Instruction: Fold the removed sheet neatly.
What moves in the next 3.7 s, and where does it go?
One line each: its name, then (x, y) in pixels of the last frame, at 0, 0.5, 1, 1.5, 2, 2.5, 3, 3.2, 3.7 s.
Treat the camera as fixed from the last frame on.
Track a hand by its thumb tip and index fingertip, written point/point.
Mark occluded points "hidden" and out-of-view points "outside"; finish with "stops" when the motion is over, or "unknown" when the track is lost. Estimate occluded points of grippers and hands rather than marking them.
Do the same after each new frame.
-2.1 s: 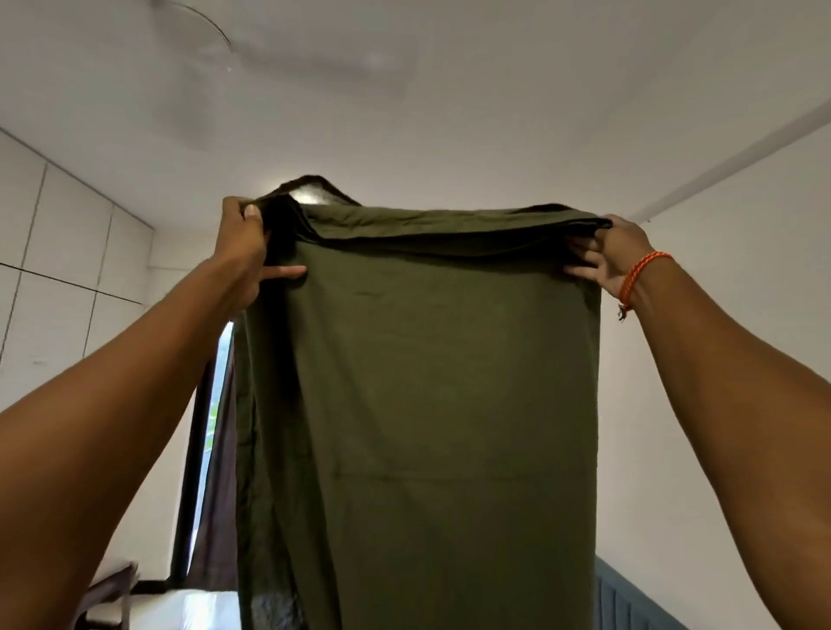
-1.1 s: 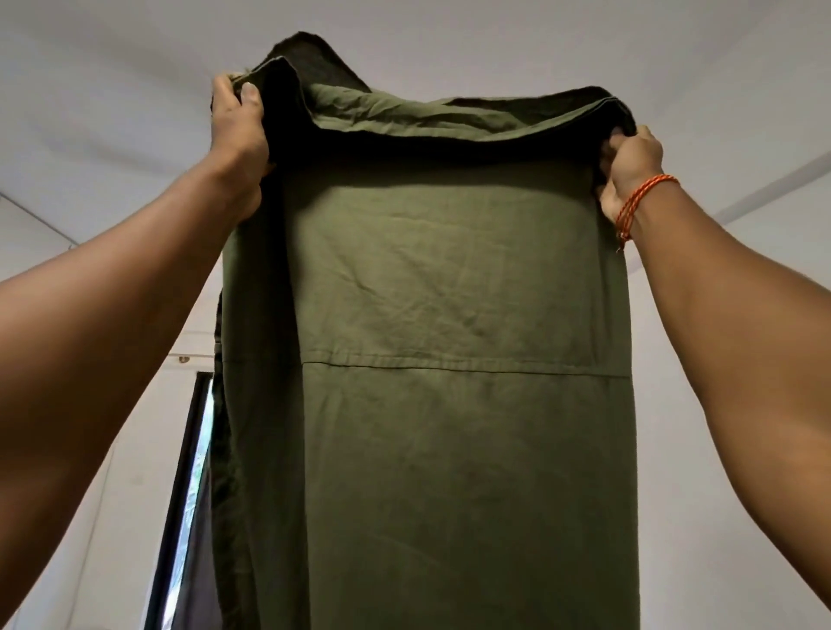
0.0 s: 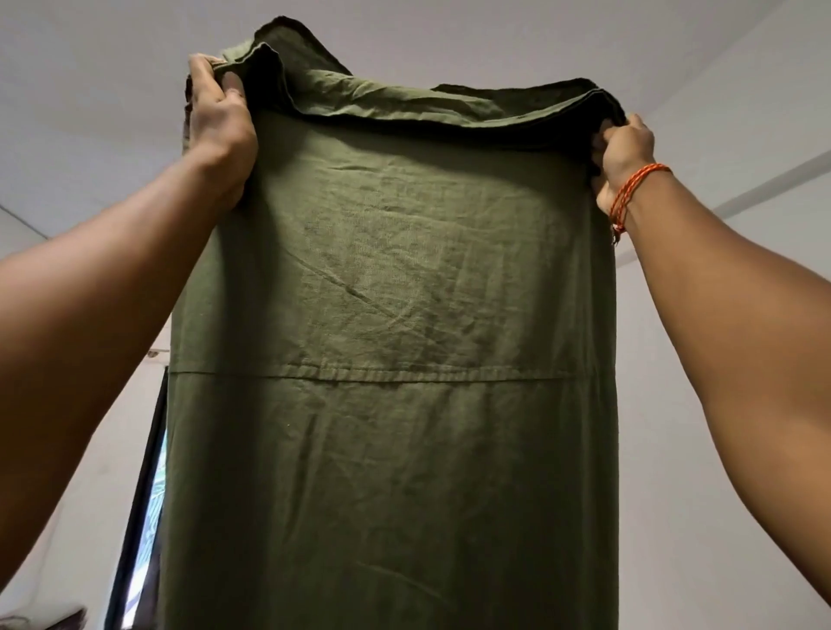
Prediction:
olive green sheet: (396, 357) (436, 351) (436, 461) (448, 460) (439, 436) (428, 397) (409, 368) (393, 376) (378, 443)
left hand: (225, 76)/(225, 73) (268, 40)/(272, 38) (287, 227)/(292, 232) (317, 274)/(322, 274) (345, 284)/(355, 281) (367, 271)/(373, 269) (346, 262)/(352, 260) (335, 282)/(341, 282) (316, 357)/(321, 356)
right hand: (607, 142)/(596, 124) (682, 117)/(668, 99) (622, 257)/(602, 257) (572, 286)/(561, 269) (557, 295)/(556, 279) (531, 288)/(530, 274) (492, 279)/(490, 267) (470, 293)/(467, 282) (434, 356)/(430, 348)

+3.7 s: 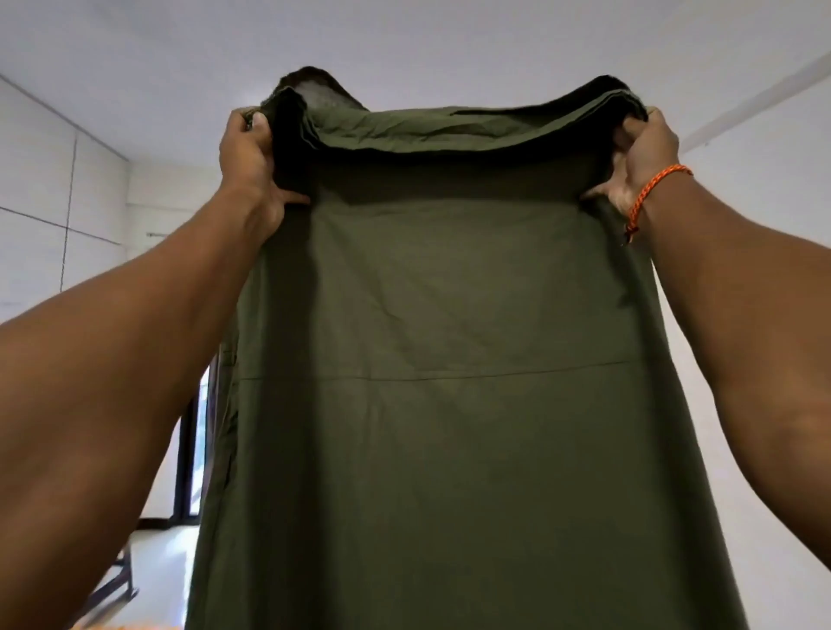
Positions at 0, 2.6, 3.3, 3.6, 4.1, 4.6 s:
olive green sheet: (452, 370) hidden outside outside outside outside

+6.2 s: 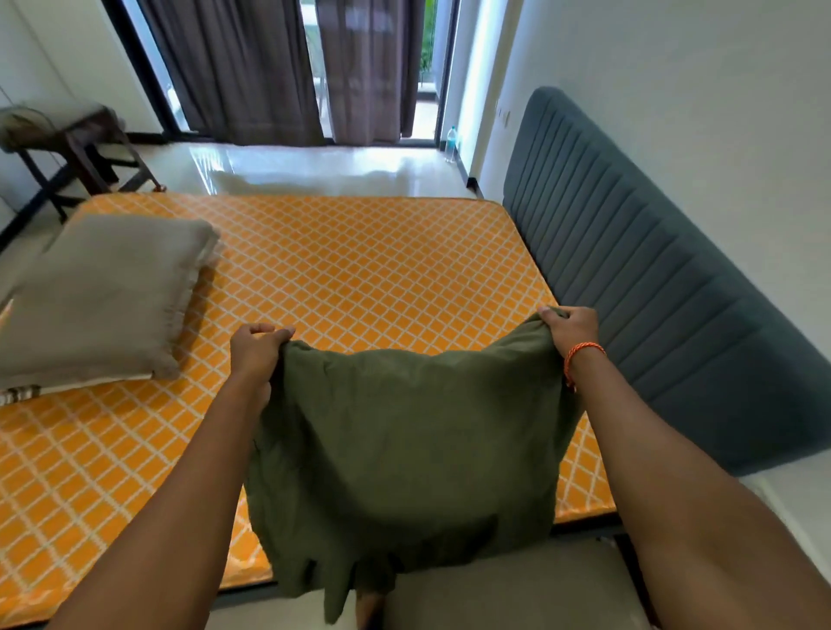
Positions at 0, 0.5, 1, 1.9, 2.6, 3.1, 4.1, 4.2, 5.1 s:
olive green sheet: (409, 455) (402, 309) (400, 388) (404, 406) (410, 407) (423, 402) (400, 412) (402, 414) (403, 379)
left hand: (294, 325)/(276, 329) (276, 198)/(272, 197) (296, 429)/(299, 413) (384, 388)/(386, 382) (452, 358)/(441, 328) (453, 340)/(449, 342) (326, 400)/(321, 408) (324, 401)/(326, 409) (344, 348)/(346, 346)
right hand: (540, 306)/(543, 325) (546, 190)/(539, 196) (503, 432)/(518, 426) (470, 395)/(486, 386) (463, 362)/(484, 335) (462, 343)/(460, 344) (481, 399)/(482, 398) (482, 399)/(481, 401) (462, 352)/(464, 348)

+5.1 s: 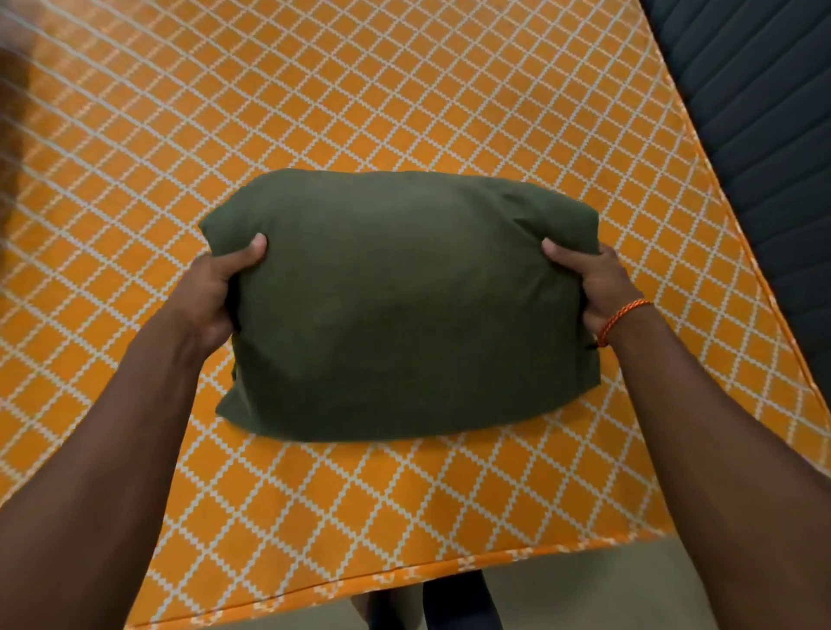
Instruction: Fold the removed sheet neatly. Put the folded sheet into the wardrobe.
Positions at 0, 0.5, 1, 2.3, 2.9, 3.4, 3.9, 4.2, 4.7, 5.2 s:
olive green sheet: (409, 305) (411, 253) (409, 352) (411, 350) (416, 354) (397, 387) outside outside hidden outside
left hand: (267, 246)/(278, 238) (245, 332)/(252, 306) (264, 341)/(254, 333) (309, 300)/(288, 277) (304, 321)/(296, 348) (232, 361)/(240, 393) outside unknown
right hand: (542, 250)/(541, 239) (568, 348)/(567, 323) (574, 331)/(582, 336) (499, 326)/(536, 302) (519, 352)/(552, 342) (543, 347)/(554, 341) (367, 481)/(413, 452) outside unknown

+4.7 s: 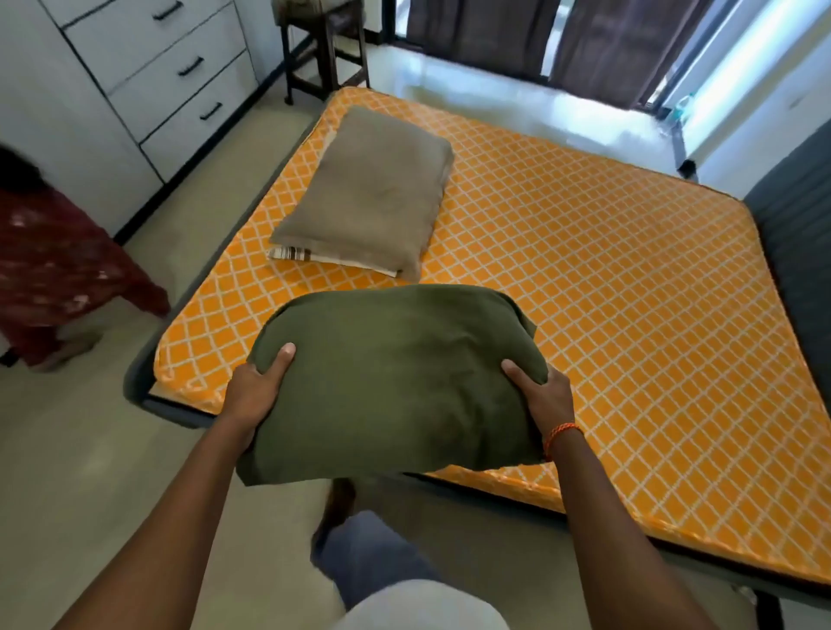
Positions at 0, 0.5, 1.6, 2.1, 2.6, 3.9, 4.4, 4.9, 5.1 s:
olive green sheet: (396, 383) (347, 326) (104, 176) (33, 82) outside outside outside outside outside
left hand: (294, 345)/(293, 363) (270, 279)/(268, 297) (90, 133)/(103, 156) (25, 52)/(42, 86) outside/(108, 7) outside outside outside outside
right hand: (503, 364)/(514, 369) (454, 334)/(470, 345) (192, 212)/(215, 228) (130, 113)/(154, 128) (204, 11)/(225, 34) outside outside outside outside

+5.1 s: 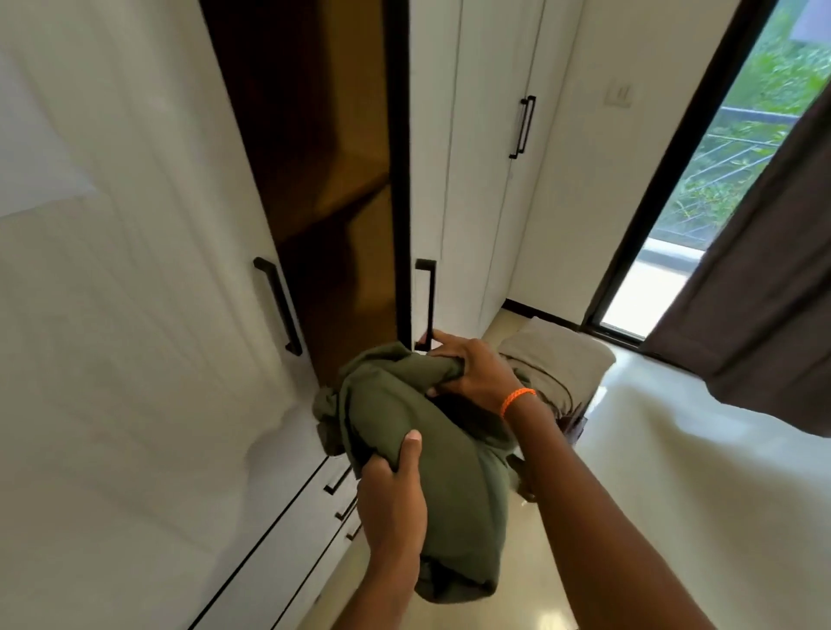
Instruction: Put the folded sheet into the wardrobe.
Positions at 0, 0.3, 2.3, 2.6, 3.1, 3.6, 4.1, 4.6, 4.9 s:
olive green sheet: (426, 461) (548, 458) (246, 171) (254, 171) (312, 156) stops
white wardrobe door with black handle: (432, 162) (519, 149) (569, 101) (569, 101) (569, 101) (569, 101) (590, 54) (544, 74) (451, 91)
left hand: (411, 427)/(412, 447) (538, 421)/(530, 427) (246, 139)/(231, 127) (258, 145)/(271, 128) (431, 161)/(442, 151) (624, 177)/(640, 157) (644, 205)/(650, 183) (603, 272)/(568, 230) (452, 287)/(423, 272)
right hand: (429, 395)/(423, 356) (554, 397)/(549, 354) (327, 135)/(321, 122) (337, 138)/(334, 135) (450, 160)/(441, 158) (670, 154)/(690, 132) (699, 181)/(674, 194) (590, 269)/(567, 289) (466, 277)/(450, 304)

